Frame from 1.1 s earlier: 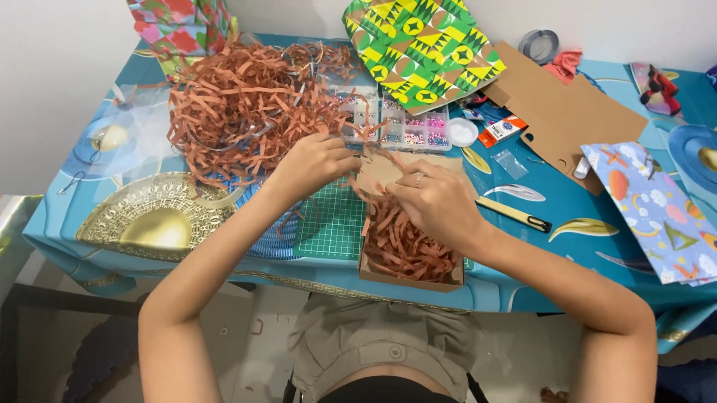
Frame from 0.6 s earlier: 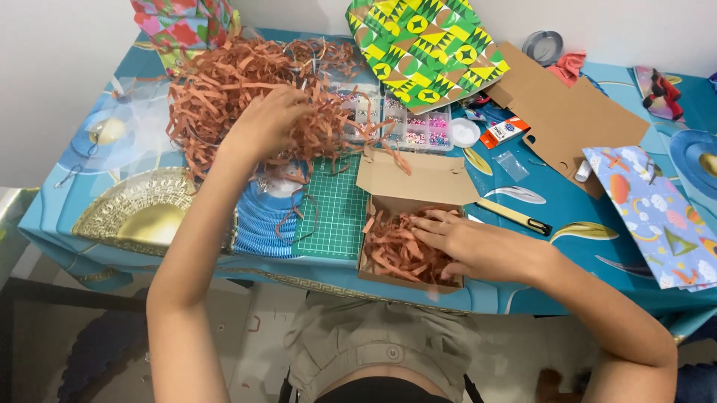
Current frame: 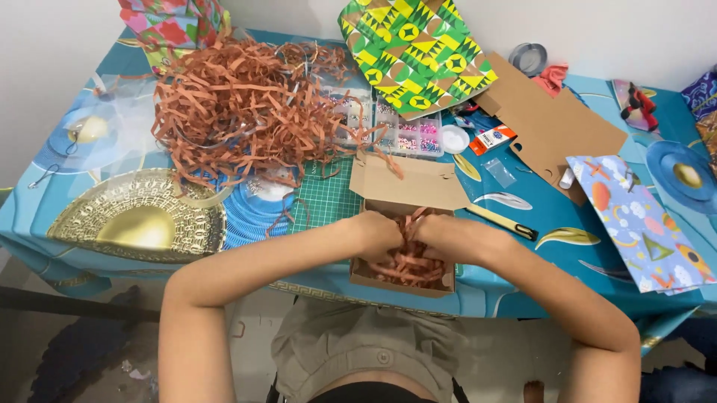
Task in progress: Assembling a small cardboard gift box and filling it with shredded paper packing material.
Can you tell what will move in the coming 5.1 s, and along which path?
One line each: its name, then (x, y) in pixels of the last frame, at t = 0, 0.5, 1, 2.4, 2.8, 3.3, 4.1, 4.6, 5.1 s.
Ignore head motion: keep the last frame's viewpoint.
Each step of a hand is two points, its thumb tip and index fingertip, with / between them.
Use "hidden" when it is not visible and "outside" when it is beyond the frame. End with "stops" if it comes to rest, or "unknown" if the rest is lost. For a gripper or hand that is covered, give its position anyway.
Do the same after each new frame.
large pile of orange shredded paper: (241, 110) (243, 103) (231, 99) (220, 94) (220, 94) (229, 88) (222, 90) (239, 94) (233, 98)
small clear bag of silver charms: hidden hidden hidden hidden hidden hidden hidden (366, 113) (439, 224)
left hand: (386, 261)/(382, 250) (316, 161)/(333, 105) (248, 97)/(281, 90) (256, 142)/(252, 139) (243, 132)/(243, 119) (221, 122)/(210, 93) (215, 112)/(208, 98) (178, 109)/(179, 100) (282, 183)/(289, 173)
right hand: (427, 253)/(428, 250) (403, 214)/(391, 193) (391, 215)/(382, 193) (279, 131)/(281, 123) (279, 119)/(281, 119) (282, 152)/(272, 134) (278, 88)/(274, 61) (367, 144)/(357, 87) (438, 204)/(438, 213)

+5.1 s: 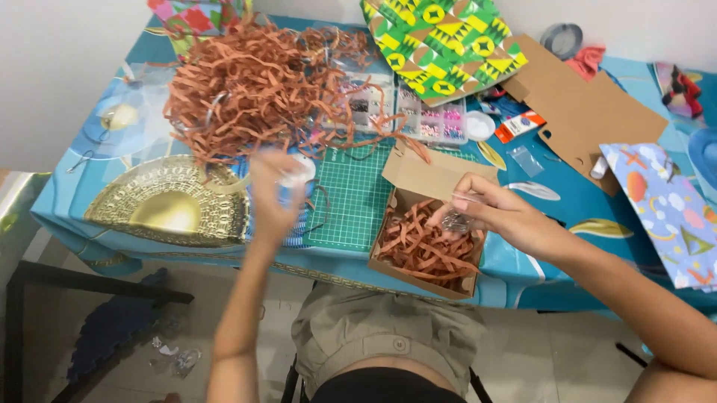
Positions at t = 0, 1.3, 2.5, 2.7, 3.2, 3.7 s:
small clear bag of silver charms: (454, 222) (413, 230) stops
small clear bag with mint and pink beads: hidden hidden (293, 88) (314, 84) (301, 113) (229, 132)
left hand: (296, 176)/(303, 167) (331, 223)/(322, 200) (280, 75)/(279, 88) (300, 79)/(311, 86) (279, 103)/(294, 90) (210, 125)/(220, 113)
right hand: (453, 201)/(453, 210) (429, 236)/(422, 233) (443, 204)/(438, 199) (406, 176)/(402, 143) (327, 125)/(323, 124) (211, 61)/(207, 57)

